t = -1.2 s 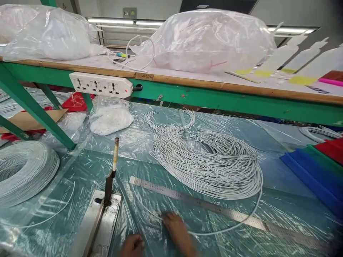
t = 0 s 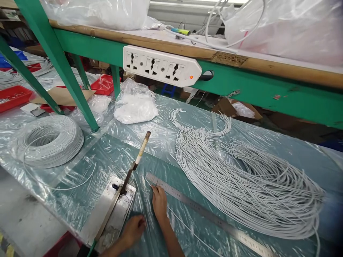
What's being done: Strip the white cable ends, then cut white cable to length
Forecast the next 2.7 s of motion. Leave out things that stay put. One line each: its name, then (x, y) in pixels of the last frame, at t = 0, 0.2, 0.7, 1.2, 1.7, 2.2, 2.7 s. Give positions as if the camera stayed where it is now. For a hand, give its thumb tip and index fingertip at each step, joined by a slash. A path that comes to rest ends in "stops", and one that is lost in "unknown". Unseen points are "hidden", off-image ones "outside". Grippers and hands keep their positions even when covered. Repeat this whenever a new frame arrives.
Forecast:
single white cable length: (201, 241) (200, 239) (200, 237) (200, 237) (217, 250) (213, 249) (232, 252)
left hand: (144, 223)/(145, 229) (144, 218)/(146, 224) (145, 210)/(149, 212) (147, 192)/(147, 179) (147, 190)/(147, 179) (152, 188)/(148, 179) (154, 189)/(148, 180)
right hand: (155, 191)/(151, 185) (156, 192)/(151, 185) (157, 191)/(152, 184) (156, 190)/(152, 184) (157, 191)/(154, 185) (189, 231)/(190, 230) outside

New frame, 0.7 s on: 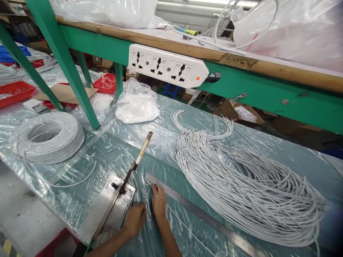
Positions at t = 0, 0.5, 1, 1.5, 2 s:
single white cable length: (198, 240) (199, 240) (215, 253) (211, 252) (231, 256)
left hand: (144, 210)/(147, 212) (146, 192)/(147, 179) (147, 190)/(147, 179) (151, 189)/(148, 180) (153, 190)/(148, 180)
right hand: (157, 192)/(151, 185) (156, 191)/(152, 184) (157, 192)/(154, 186) (187, 234)/(189, 232) outside

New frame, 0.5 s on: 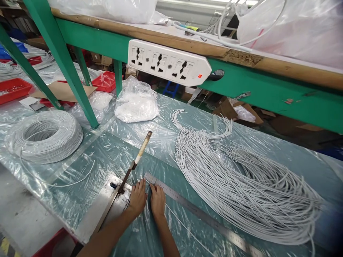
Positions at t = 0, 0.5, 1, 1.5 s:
single white cable length: (197, 240) (213, 253) (210, 252) (229, 256)
left hand: (145, 192)/(146, 179) (146, 190)/(146, 179) (150, 188)/(147, 179) (152, 189)/(147, 180)
right hand: (155, 191)/(151, 184) (156, 191)/(153, 185) (186, 233)/(187, 232) outside

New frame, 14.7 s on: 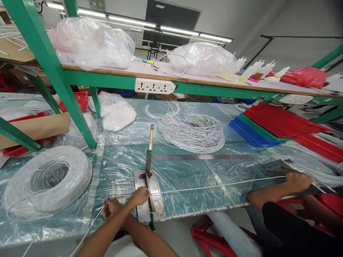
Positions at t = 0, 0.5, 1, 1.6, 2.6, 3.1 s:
free end of coiled white cable: (155, 193) (157, 191) (162, 190) (159, 190) stops
cutter blade with wooden handle: (150, 151) (150, 151) (150, 151) (151, 152) (160, 199) (161, 200)

